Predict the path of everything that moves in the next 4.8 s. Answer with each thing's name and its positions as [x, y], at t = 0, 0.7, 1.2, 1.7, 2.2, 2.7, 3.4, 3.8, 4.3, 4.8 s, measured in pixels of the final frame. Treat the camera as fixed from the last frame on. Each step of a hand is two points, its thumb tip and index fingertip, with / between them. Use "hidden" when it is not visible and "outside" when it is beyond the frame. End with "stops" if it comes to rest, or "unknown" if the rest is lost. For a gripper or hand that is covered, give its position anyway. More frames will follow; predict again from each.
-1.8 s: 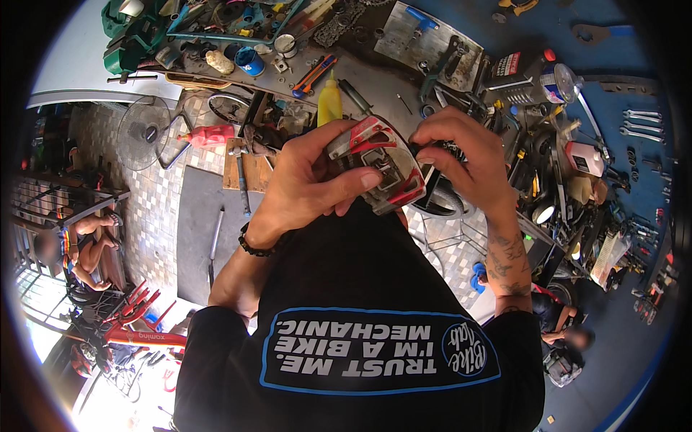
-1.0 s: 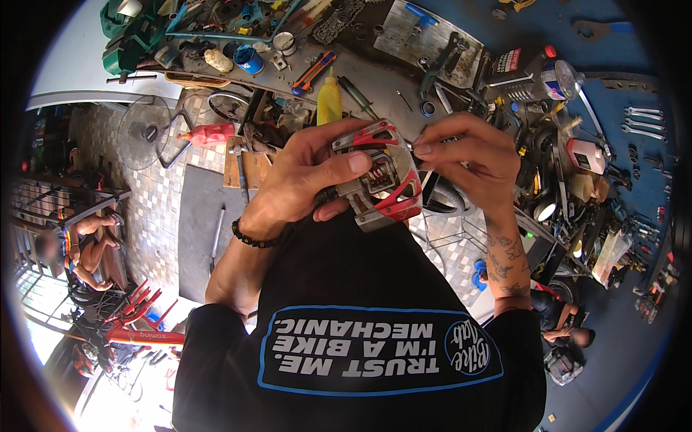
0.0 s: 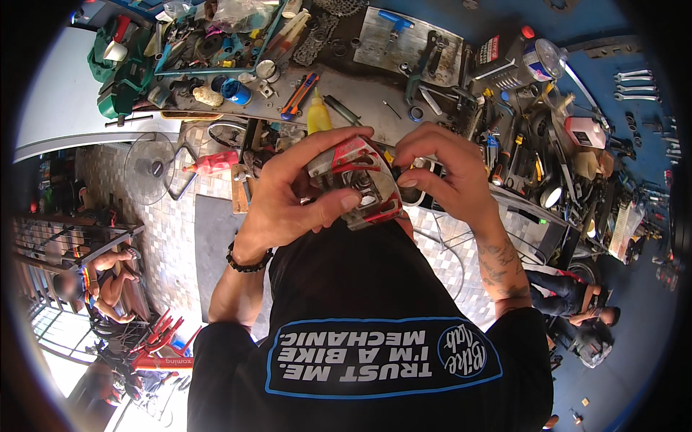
red and silver bike pedal: [357, 184] [365, 190] [373, 207] [360, 196] [365, 202] [376, 212] [396, 213] [391, 209] stops
long screwdriver with black and yellow handle: hidden hidden hidden hidden hidden [534, 117] [566, 183] [571, 181] [549, 169] [565, 173]
left hand: [356, 199]/[357, 131] [368, 211]/[376, 142] [368, 224]/[375, 162] [357, 214]/[360, 163] [357, 217]/[353, 167] [381, 229]/[369, 188] [400, 222]/[397, 182] [394, 217]/[385, 162] [402, 219]/[392, 180] [400, 215]/[384, 185]
right hand: [397, 183]/[403, 163] [406, 180]/[409, 177] [410, 209]/[408, 192] [396, 189]/[399, 182] [453, 134]/[455, 130] [524, 117]/[540, 110] [652, 203]/[637, 177] [653, 201]/[639, 174] [647, 194]/[629, 126] [650, 212]/[638, 143]

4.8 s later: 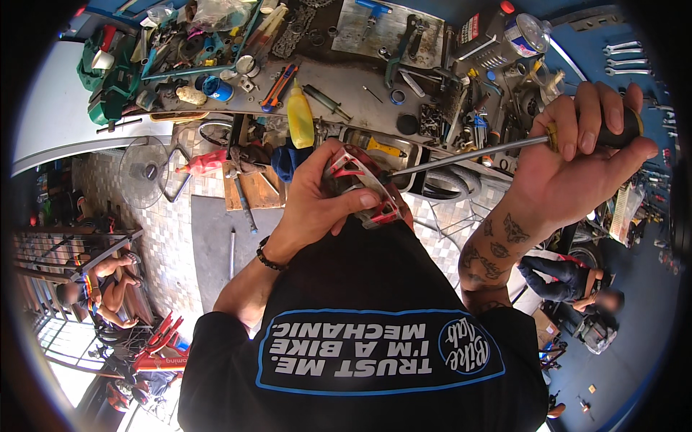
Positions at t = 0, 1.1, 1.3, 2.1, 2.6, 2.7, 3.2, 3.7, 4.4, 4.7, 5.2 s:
red and silver bike pedal: [362, 188] [359, 189] [357, 189] [359, 190] [361, 190] [362, 191] [360, 188] [357, 188] [353, 193] [344, 177] [344, 176]
long screwdriver with black and yellow handle: [549, 137] [534, 124] [530, 123] [533, 128] [540, 134] [540, 132] [530, 117] [527, 129] [520, 120] [503, 108] [512, 108]
left hand: [374, 195]/[357, 165] [369, 196]/[354, 168] [369, 197]/[353, 168] [373, 198]/[358, 168] [374, 199]/[359, 169] [373, 200]/[360, 170] [369, 197]/[357, 166] [367, 197]/[355, 165] [359, 196]/[345, 163] [357, 186]/[339, 158] [354, 186]/[334, 152]
right hand: [651, 176]/[628, 98] [658, 131]/[601, 40] unknown

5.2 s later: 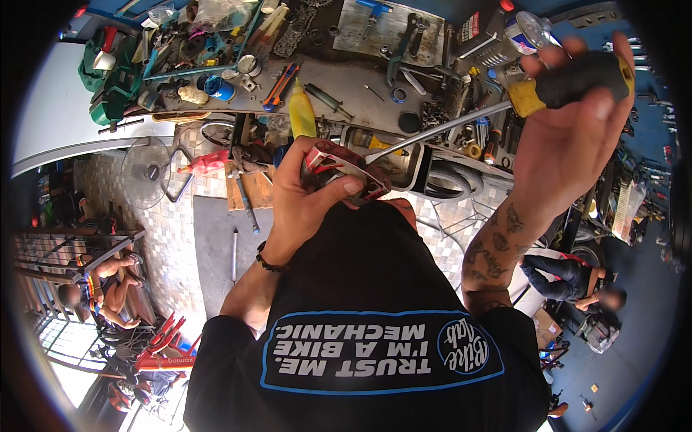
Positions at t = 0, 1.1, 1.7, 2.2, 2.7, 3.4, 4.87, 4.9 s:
red and silver bike pedal: [346, 173] [357, 191] [362, 190] [365, 193] [364, 196] [357, 199] [382, 25] [382, 23]
long screwdriver with black and yellow handle: [512, 103] [521, 120] [529, 126] [543, 127] [540, 133] [534, 163] [502, 139] [499, 138]
left hand: [357, 183]/[336, 149] [369, 209]/[353, 166] [372, 208]/[358, 167] [375, 208]/[361, 166] [374, 213]/[360, 171] [374, 218]/[355, 178] [376, 21]/[366, 22] [377, 19]/[368, 20]
right hand: [612, 101]/[604, 51] [635, 90]/[614, 94] [641, 92]/[622, 98] unknown

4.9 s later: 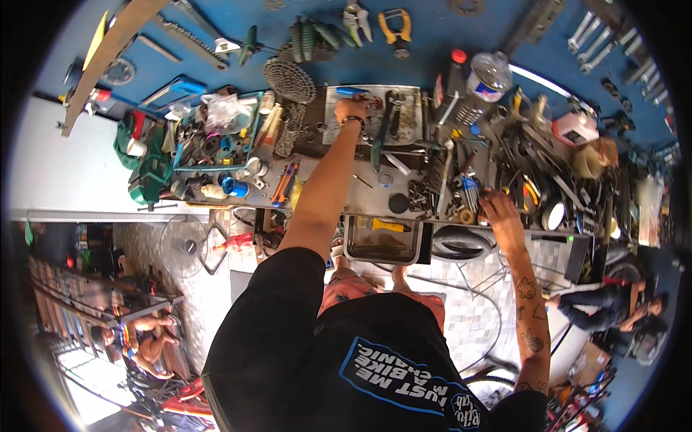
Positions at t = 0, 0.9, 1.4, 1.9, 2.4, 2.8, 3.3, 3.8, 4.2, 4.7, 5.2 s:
red and silver bike pedal: hidden hidden hidden hidden hidden hidden hidden hidden hidden [381, 238] [421, 247]
clear plastic bag: [226, 111] [202, 100] [159, 121] [110, 184] [258, 251] [358, 229] [347, 241] [403, 244] [476, 255] [612, 137] [607, 158]
left hand: [363, 98]/[356, 101] [188, 78]/[191, 76] [151, 84]/[159, 78] [147, 171]/[135, 157] [310, 266]/[334, 254] [398, 229]/[403, 184] [331, 217]/[304, 180] [350, 235]/[354, 220] [404, 237]/[406, 214] [379, 231]/[380, 211] [386, 218]/[393, 203]
right hand: [489, 214]/[485, 198] [410, 211]/[411, 191] [183, 101]/[194, 86] [161, 105]/[174, 111] [239, 239]/[245, 228] [259, 306]/[246, 279] [372, 181]/[352, 162] [426, 204]/[415, 206] [497, 200]/[474, 213] [592, 159]/[596, 157] [438, 242]/[422, 230]

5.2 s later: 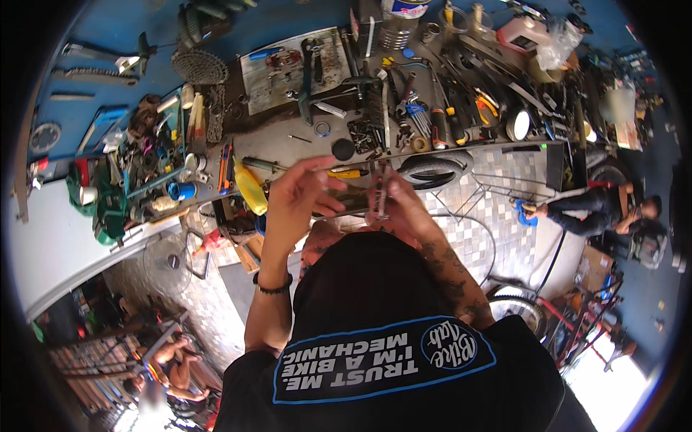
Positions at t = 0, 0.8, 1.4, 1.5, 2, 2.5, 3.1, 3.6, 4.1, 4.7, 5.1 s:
red and silver bike pedal: [378, 192] [492, 163] [478, 118] [455, 105] [373, 96] [380, 97] [382, 93] [384, 81] [384, 81] [379, 86] [375, 84]
long screwdriver with black and yellow handle: [451, 112] [448, 110] [385, 142] [361, 170] [319, 228] [325, 230] [320, 227] [332, 228] [338, 232] [343, 233] [344, 229]
left hand: [326, 174]/[330, 156] [468, 132]/[457, 107] [376, 169]/[380, 144] [358, 199]/[347, 163] [322, 253]/[303, 224] [327, 254]/[311, 227] [323, 248]/[309, 224] [336, 247]/[315, 219] [346, 249]/[325, 220] [352, 246]/[334, 228] [349, 244]/[336, 230]
right hand: [394, 182]/[375, 174] [514, 148]/[484, 144] [494, 88]/[472, 96] [466, 70]/[447, 80] [354, 68]/[356, 69] [363, 63]/[366, 64] [365, 57]/[368, 57] [372, 34]/[370, 47] [370, 34]/[370, 51] [360, 39]/[362, 50] [356, 42]/[359, 53]

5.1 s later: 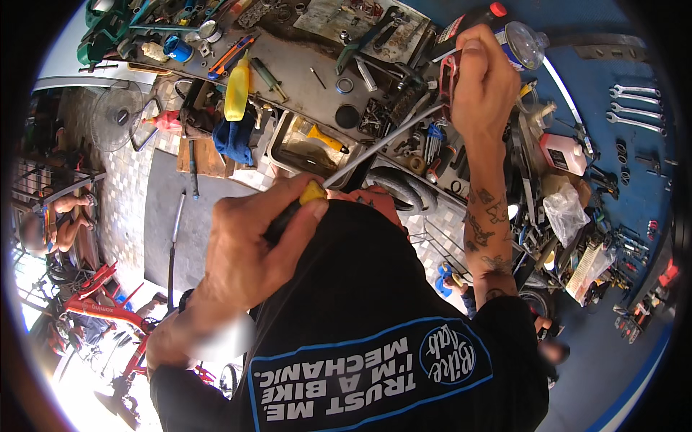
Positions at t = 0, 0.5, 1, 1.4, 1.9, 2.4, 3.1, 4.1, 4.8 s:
red and silver bike pedal: [449, 85] [465, 90] [464, 95] [459, 94] [477, 98] [385, 183] [382, 173] [352, 183] [430, 141]
long screwdriver with black and yellow handle: [318, 190] [344, 215] [360, 227] [358, 226] [338, 202] [367, 138] [295, 87] [304, 62] [321, 268]
left hand: [310, 208]/[304, 185] [324, 212]/[358, 238] [346, 227]/[369, 250] [352, 230]/[368, 246] [321, 197]/[344, 221] [351, 165]/[335, 136] [297, 101]/[298, 89] [304, 66]/[300, 48] [333, 217]/[365, 182]
right hand: [470, 41]/[459, 51] [485, 49]/[473, 57] [483, 56]/[470, 64] [477, 54]/[465, 62] [504, 64]/[490, 68] [381, 128]/[359, 139] [388, 117]/[360, 134] [363, 140]/[335, 154] [472, 93]/[429, 91]

